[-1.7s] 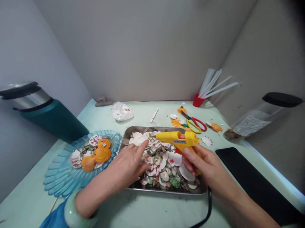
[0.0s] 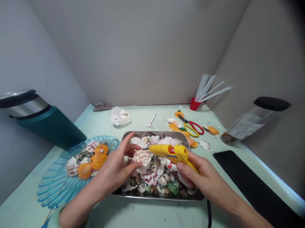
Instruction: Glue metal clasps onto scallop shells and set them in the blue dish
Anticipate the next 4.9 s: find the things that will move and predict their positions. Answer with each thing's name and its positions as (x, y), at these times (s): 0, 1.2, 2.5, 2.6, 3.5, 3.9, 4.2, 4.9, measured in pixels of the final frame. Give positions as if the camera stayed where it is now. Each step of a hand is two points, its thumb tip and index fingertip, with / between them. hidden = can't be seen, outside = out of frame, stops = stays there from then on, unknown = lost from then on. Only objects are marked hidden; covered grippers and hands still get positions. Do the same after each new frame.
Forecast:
yellow hot glue gun: (173, 154) (173, 154) (170, 143) (174, 142) (169, 142) (179, 139) (185, 137) (192, 136)
pink-striped scallop shell with cream inside: (142, 157) (141, 155) (155, 171) (150, 165) (144, 164) stops
small metal clasp: hidden hidden hidden hidden (161, 163) (151, 172) (150, 163) (150, 144)
left hand: (139, 161)/(134, 134) (136, 157)/(128, 131) (145, 172)/(144, 139) (141, 167)/(140, 137) (153, 164)/(155, 145) (145, 168)/(152, 150) (148, 158)/(159, 144) (147, 143)/(148, 126)
right hand: (176, 162)/(173, 166) (175, 163)/(174, 165) (167, 157)/(169, 147) (169, 154)/(171, 146) (166, 156)/(167, 155) (174, 149)/(175, 148) (180, 148)/(181, 147) (187, 146)/(188, 148)

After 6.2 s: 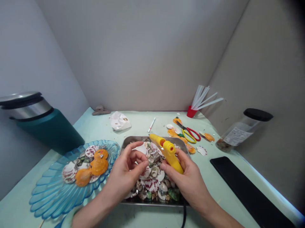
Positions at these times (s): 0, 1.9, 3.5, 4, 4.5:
yellow hot glue gun: (167, 149) (173, 167) hidden hidden (171, 163)
small metal clasp: (152, 164) (140, 155) stops
left hand: (149, 160)/(143, 144) (133, 157)/(135, 143) (135, 154)/(134, 140) stops
right hand: (162, 162)/(165, 153) (165, 178)/(164, 169) unknown

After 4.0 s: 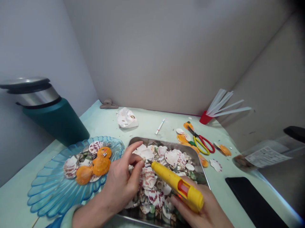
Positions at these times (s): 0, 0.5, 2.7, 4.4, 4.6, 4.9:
yellow hot glue gun: hidden (183, 178) hidden (186, 187) (187, 186) (188, 183)
left hand: (140, 162)/(142, 144) (141, 162)/(143, 145) (146, 159)/(144, 143) (146, 165)/(152, 150) (147, 163)/(149, 148) (150, 162)/(147, 146)

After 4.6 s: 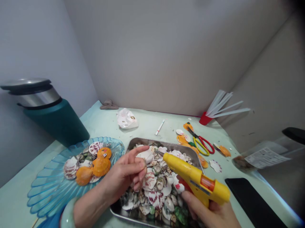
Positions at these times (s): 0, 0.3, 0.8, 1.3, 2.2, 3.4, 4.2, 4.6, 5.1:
yellow hot glue gun: (187, 187) (188, 184) (183, 185) (182, 187) (182, 184) (188, 180) (172, 181) (169, 183) (169, 189)
small metal clasp: (148, 161) (150, 167) (149, 165) (149, 165) (150, 166) (147, 159) (142, 157) (142, 156) (139, 154)
left hand: (147, 164)/(149, 149) (150, 163)/(147, 147) (146, 164)/(144, 145) (145, 163)/(143, 143) (147, 165)/(145, 144) (142, 159)/(139, 140) (141, 157)/(136, 141) (140, 157)/(135, 141) (136, 154)/(132, 139)

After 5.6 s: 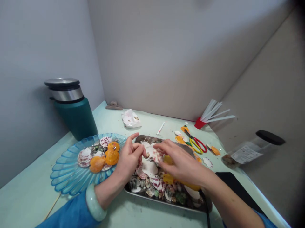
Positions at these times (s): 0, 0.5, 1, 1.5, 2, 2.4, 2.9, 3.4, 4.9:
pink-striped scallop shell with cream inside: (156, 154) (163, 162) (160, 165) (158, 161) (161, 160) (161, 166) (162, 169) (162, 169) (159, 166)
small metal clasp: (146, 144) (159, 154) (156, 152) (154, 147) (161, 153) (161, 158) (161, 160) (161, 159) (159, 156)
left hand: (145, 144)/(140, 134) (157, 155)/(152, 138) (155, 155)/(151, 139) (151, 150)/(145, 137) (158, 154)/(153, 140) (158, 156)/(155, 142) (158, 160)/(157, 145) (157, 158)/(155, 144) (160, 159)/(155, 171)
right hand: (162, 160)/(154, 149) (169, 156)/(165, 164) (167, 162)/(163, 152) (163, 160)/(167, 167) (167, 155)/(165, 157) (166, 161)/(168, 163) (166, 164)/(169, 164) (166, 164)/(170, 164) (167, 157)/(172, 169)

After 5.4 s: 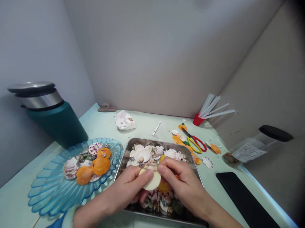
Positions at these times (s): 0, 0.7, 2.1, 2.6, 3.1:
yellow hot glue gun: (164, 184) (164, 184) (164, 184) (167, 177) (189, 156)
pink-striped scallop shell with cream inside: (151, 178) (151, 180) (150, 177) (146, 172) (145, 167)
small metal clasp: (152, 167) (151, 169) (150, 165) (146, 161) (144, 157)
left hand: (153, 171)/(144, 201) (153, 172)/(141, 203) (154, 170)/(142, 196) (149, 160)/(144, 186) (149, 158)/(142, 183)
right hand: (159, 165)/(168, 182) (159, 166)/(172, 182) (158, 167)/(165, 181) (173, 182)/(176, 173) (188, 168)/(186, 167)

